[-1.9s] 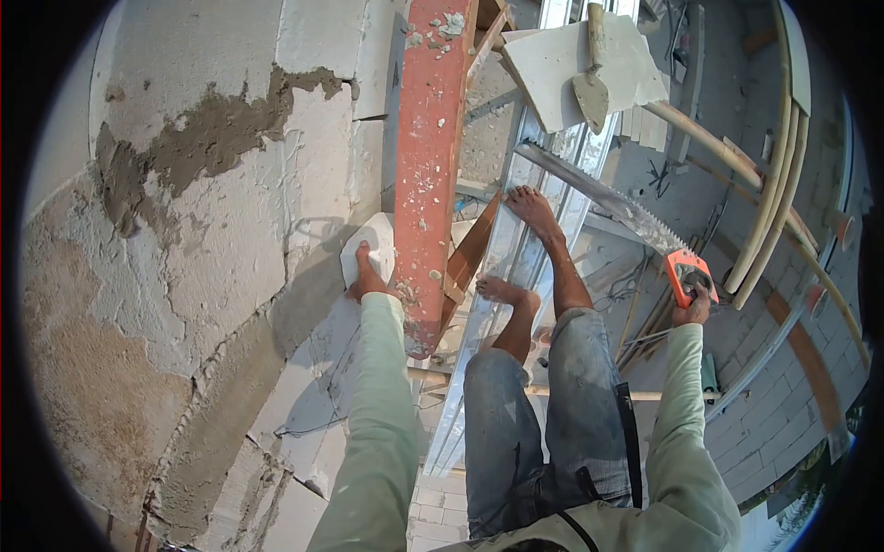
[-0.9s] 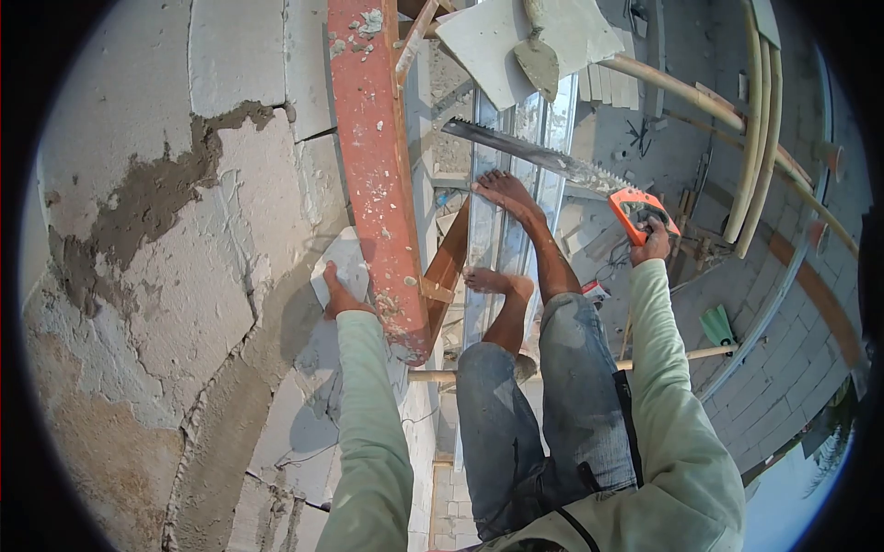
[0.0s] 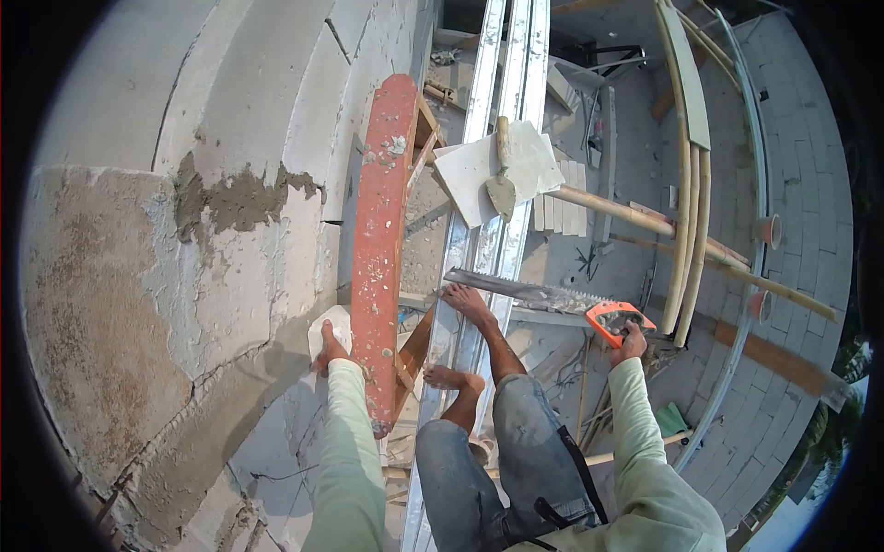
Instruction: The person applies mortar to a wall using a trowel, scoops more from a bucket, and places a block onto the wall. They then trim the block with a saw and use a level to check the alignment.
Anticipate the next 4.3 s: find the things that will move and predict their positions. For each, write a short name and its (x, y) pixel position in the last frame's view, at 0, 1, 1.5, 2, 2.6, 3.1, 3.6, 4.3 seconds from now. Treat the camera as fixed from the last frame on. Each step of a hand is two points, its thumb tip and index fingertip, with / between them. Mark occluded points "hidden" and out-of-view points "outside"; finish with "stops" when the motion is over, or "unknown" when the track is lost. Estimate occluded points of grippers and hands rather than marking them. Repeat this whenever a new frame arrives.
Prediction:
hand saw with orange handle: (555, 299) (687, 164) hidden hidden hidden hidden hidden hidden
left hand: (326, 319)/(317, 367) (239, 541)/(178, 491) unknown
right hand: (629, 318)/(628, 317) (758, 239)/(754, 230) unknown

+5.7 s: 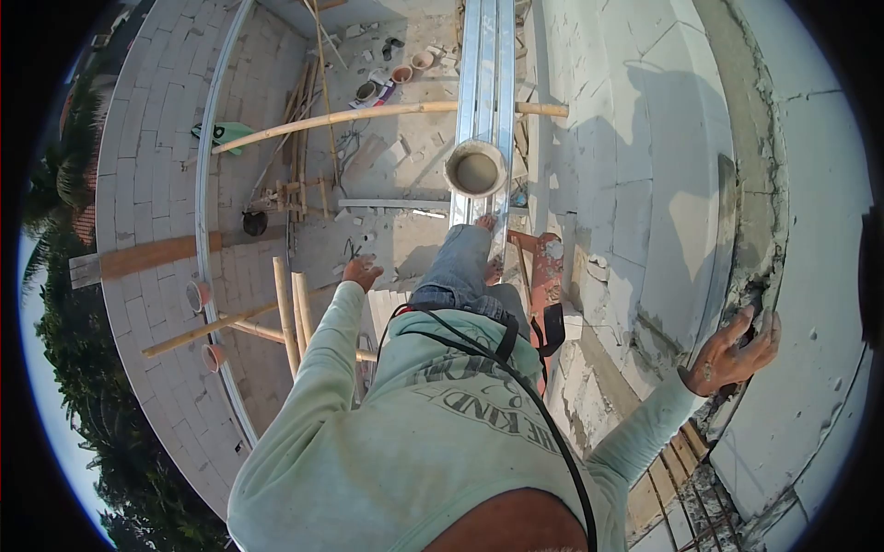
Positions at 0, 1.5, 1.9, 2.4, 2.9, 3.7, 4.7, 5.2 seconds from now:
silver metal straightedge: (720, 273) (722, 283) (723, 232) (711, 166) (715, 167) (636, 67) (545, 3) outside
left hand: (381, 266)/(372, 252) (386, 241)/(381, 230) (376, 234)/(374, 230) (355, 203)/(349, 198) (370, 228)/(366, 223) (370, 214)/(364, 214) (392, 86)/(384, 101) (399, 71)/(391, 83)
right hand: (752, 305)/(768, 308) (701, 323)/(721, 329) (716, 253)/(738, 263) (702, 171)/(725, 176) (707, 182)/(728, 178) (626, 68)/(646, 65) outside outside

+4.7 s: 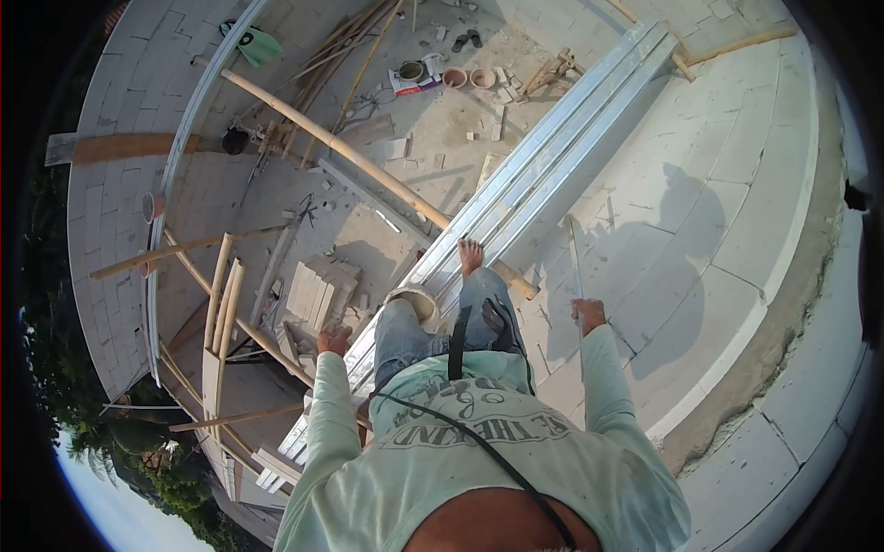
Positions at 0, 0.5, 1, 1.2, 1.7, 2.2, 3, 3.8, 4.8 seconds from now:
silver metal straightedge: (577, 276) (595, 277) (615, 286) (634, 262) (659, 241) (665, 203) (734, 129) (752, 115) (754, 71)
left hand: (350, 325)/(341, 316) (364, 313)/(355, 303) (390, 250)/(382, 240) (405, 238)/(397, 229) (430, 150)/(419, 143) (482, 132)/(468, 129) (534, 98)/(519, 96) (583, 13)/(566, 11) (616, 6)/(603, 5)
right hand: (573, 296)/(576, 301) (594, 298)/(592, 306) (609, 308)/(608, 316) (631, 287)/(629, 294) (649, 264)/(648, 272) (661, 222)/(660, 233) (734, 149)/(737, 159) (753, 130)/(756, 142) (757, 82)/(760, 92)

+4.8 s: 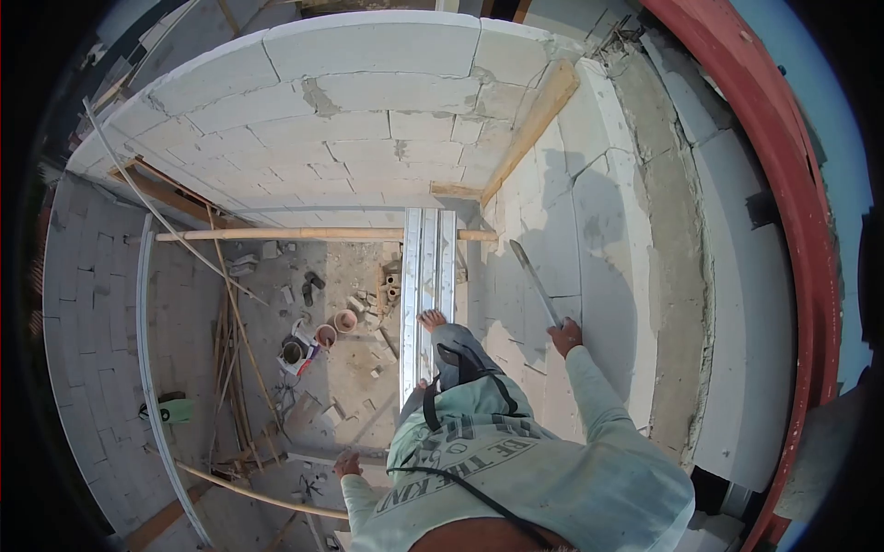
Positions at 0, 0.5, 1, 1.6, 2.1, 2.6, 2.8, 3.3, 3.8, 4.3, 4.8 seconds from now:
silver metal straightedge: (540, 291) (540, 258) (540, 259) (523, 255) (471, 196) (438, 162) (419, 159) (390, 169) (301, 202) (302, 150) (257, 18)
left hand: (354, 449)/(347, 445) (358, 413)/(349, 406) (356, 399)/(345, 395) (373, 440)/(365, 439) (378, 398)/(372, 402) (393, 351)/(385, 361) (392, 348)/(383, 358) (364, 342)/(358, 347) (302, 213)/(311, 215) (272, 136)/(281, 136) (243, 15)/(245, 21)
right hand: (548, 326)/(560, 324) (550, 289)/(554, 296) (549, 285)/(552, 291) (537, 280)/(542, 282) (493, 208)/(498, 208) (468, 166)/(472, 159) (449, 163)/(456, 152) (426, 170)/(429, 159) (330, 197)/(319, 186) (408, 27)/(411, 16) (469, 18)/(480, 15)

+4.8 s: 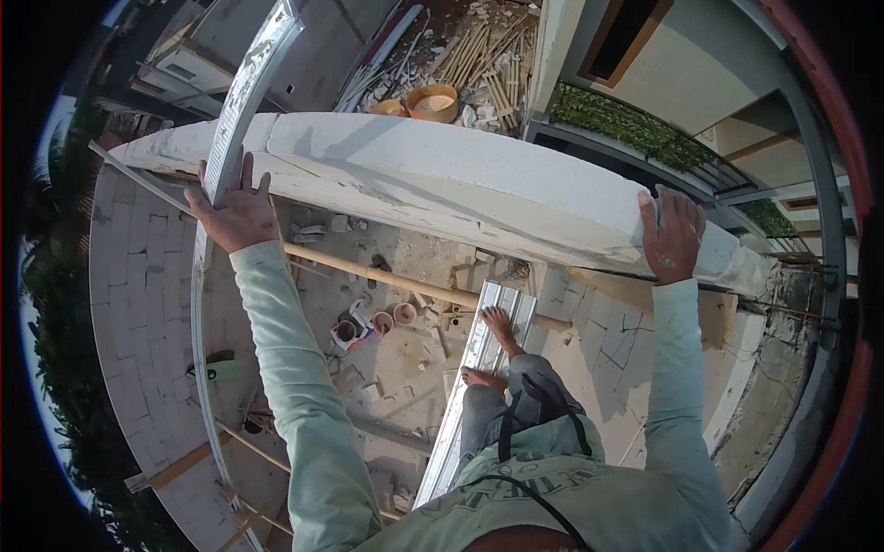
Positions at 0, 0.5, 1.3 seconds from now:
silver metal straightedge: (224, 159) (229, 97) (233, 97)
left hand: (186, 191)/(210, 156) (213, 91)/(218, 87) (223, 89)/(238, 91)

